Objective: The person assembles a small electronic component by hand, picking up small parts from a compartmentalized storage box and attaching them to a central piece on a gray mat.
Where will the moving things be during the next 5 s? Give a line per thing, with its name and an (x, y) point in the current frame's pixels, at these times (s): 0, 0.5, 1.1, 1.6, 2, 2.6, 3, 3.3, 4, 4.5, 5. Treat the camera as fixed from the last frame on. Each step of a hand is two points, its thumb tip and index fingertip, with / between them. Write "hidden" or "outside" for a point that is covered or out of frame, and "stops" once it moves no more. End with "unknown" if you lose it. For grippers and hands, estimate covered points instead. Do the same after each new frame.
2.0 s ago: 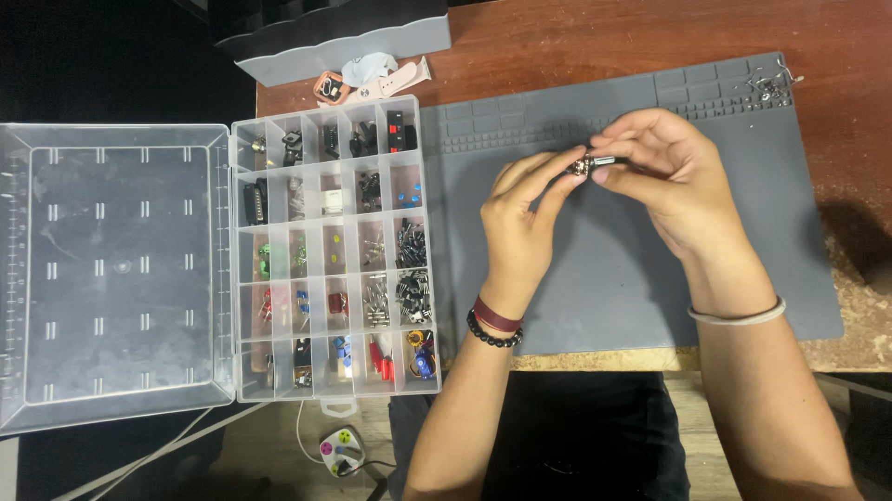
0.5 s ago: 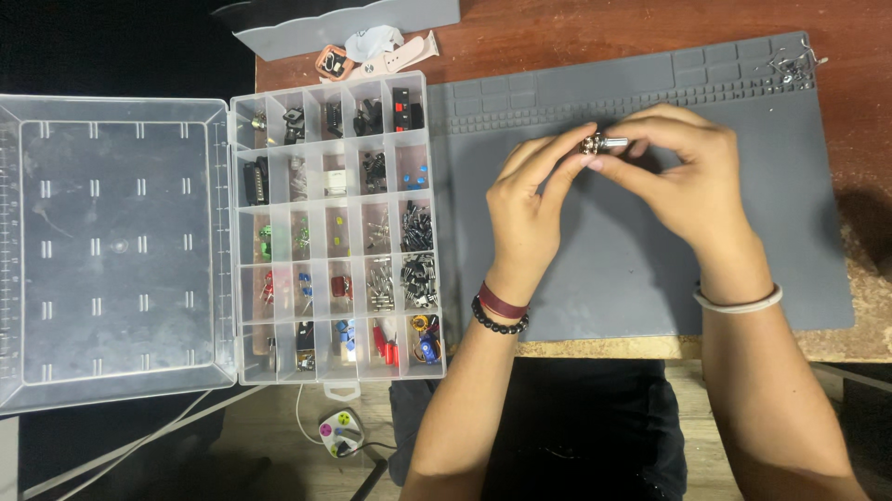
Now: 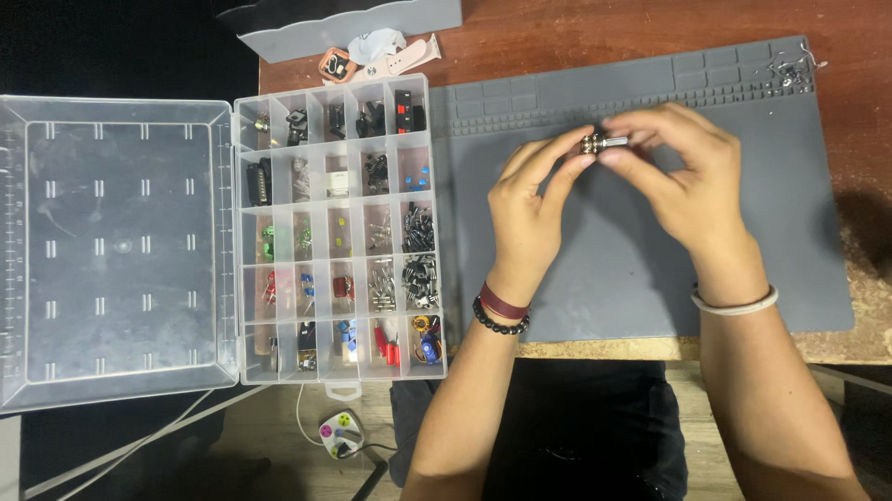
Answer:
right hand: (598, 152)/(606, 126) (593, 157)/(597, 138) (601, 150)/(603, 142) (596, 152)/(604, 136) (605, 151)/(620, 122) (601, 150)/(603, 142) (600, 153)/(611, 140) (610, 142)/(599, 157) (606, 152)/(610, 141) (605, 155)/(602, 145) (610, 147)/(604, 147)

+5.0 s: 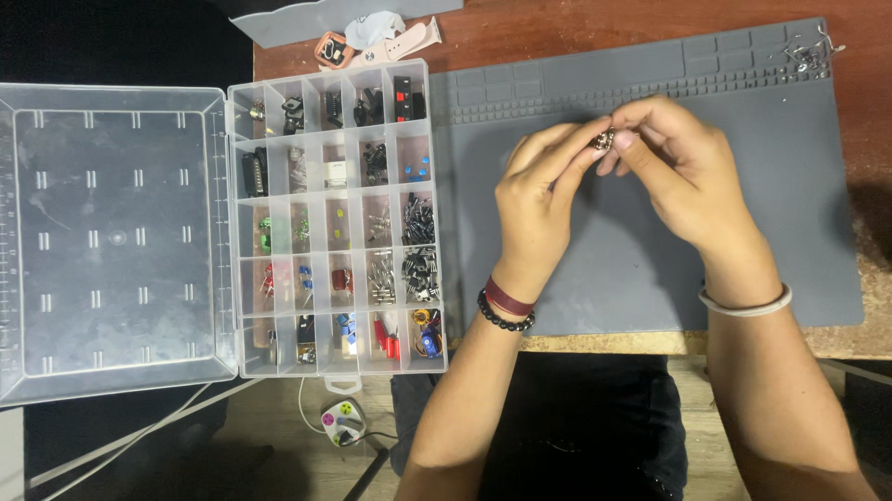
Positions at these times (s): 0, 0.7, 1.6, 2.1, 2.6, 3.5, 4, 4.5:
left hand: (589, 150)/(601, 124) (593, 152)/(601, 126) (597, 152)/(603, 126) (594, 149)/(600, 122) (595, 147)/(600, 123) (603, 148)/(597, 125) (580, 137)/(581, 129) (572, 133)/(581, 156)
right hand: (616, 136)/(610, 135) (627, 125)/(613, 158) (629, 123)/(611, 143) (631, 126)/(614, 130) (628, 123)/(609, 137) (618, 123)/(606, 172) (598, 142)/(601, 135) (610, 137)/(603, 141)

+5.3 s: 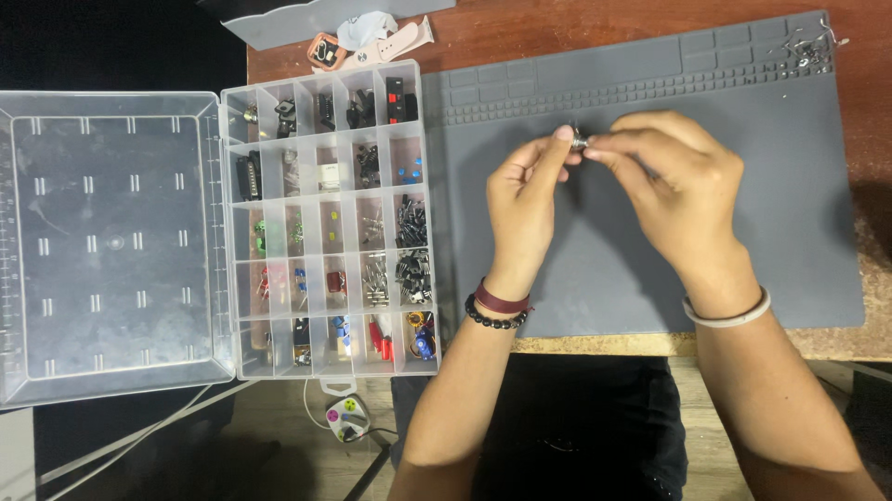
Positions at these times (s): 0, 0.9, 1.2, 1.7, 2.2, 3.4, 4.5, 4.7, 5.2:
dual-gang potentiometer with long shaft: (578, 142) (578, 152) (570, 160) (584, 155) (277, 158) (237, 138) stops
small potentiometer with short shaft: hidden hidden (572, 143) (572, 143) (572, 143) (572, 144) (556, 179) stops
left hand: (564, 134)/(578, 143) (566, 141)/(555, 187) (559, 147)/(560, 187) (581, 175)/(575, 145) (285, 162)/(274, 156) (579, 228)/(583, 207) (543, 191)/(554, 170) stops
right hand: (597, 144)/(597, 144) (585, 151)/(596, 155) (584, 162)/(585, 164) (600, 156)/(603, 177) (598, 142)/(606, 155) (586, 154)/(586, 146) (570, 179)/(567, 176) (567, 183)/(564, 171) (561, 193)/(564, 174)

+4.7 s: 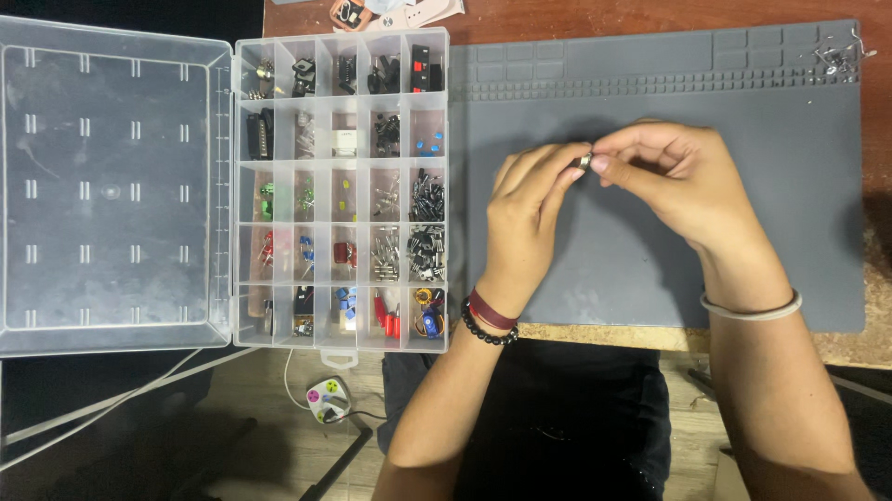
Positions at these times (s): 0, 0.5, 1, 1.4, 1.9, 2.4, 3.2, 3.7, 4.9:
right hand: (594, 167)/(593, 154) (588, 176)/(595, 156) (593, 176)/(597, 153) (595, 179)/(595, 158) (603, 173)/(606, 151) (604, 156)/(599, 142) (596, 172)/(597, 150) (597, 172)/(600, 137) (596, 177)/(612, 130)

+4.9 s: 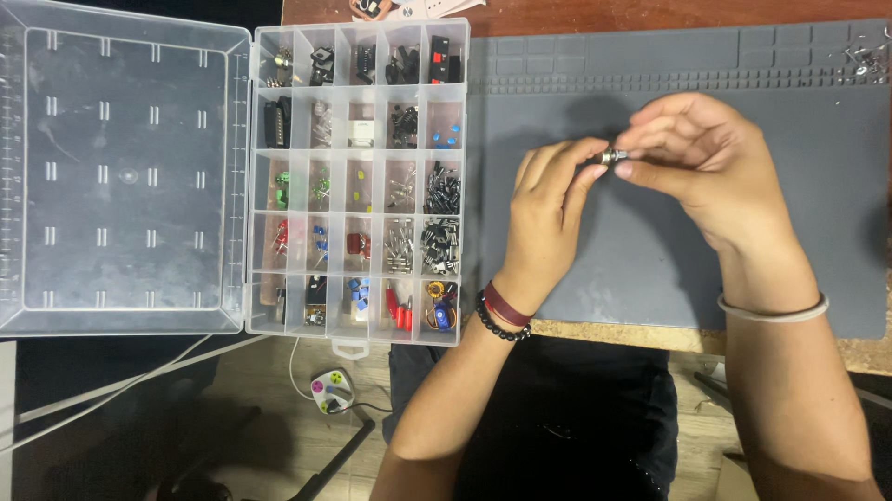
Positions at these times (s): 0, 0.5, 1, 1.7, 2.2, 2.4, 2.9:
right hand: (618, 174)/(636, 126) (623, 173)/(638, 130) (619, 165)/(629, 136) (607, 188)/(612, 163) (609, 180)/(617, 141) (608, 188)/(611, 164) (603, 190)/(605, 161)

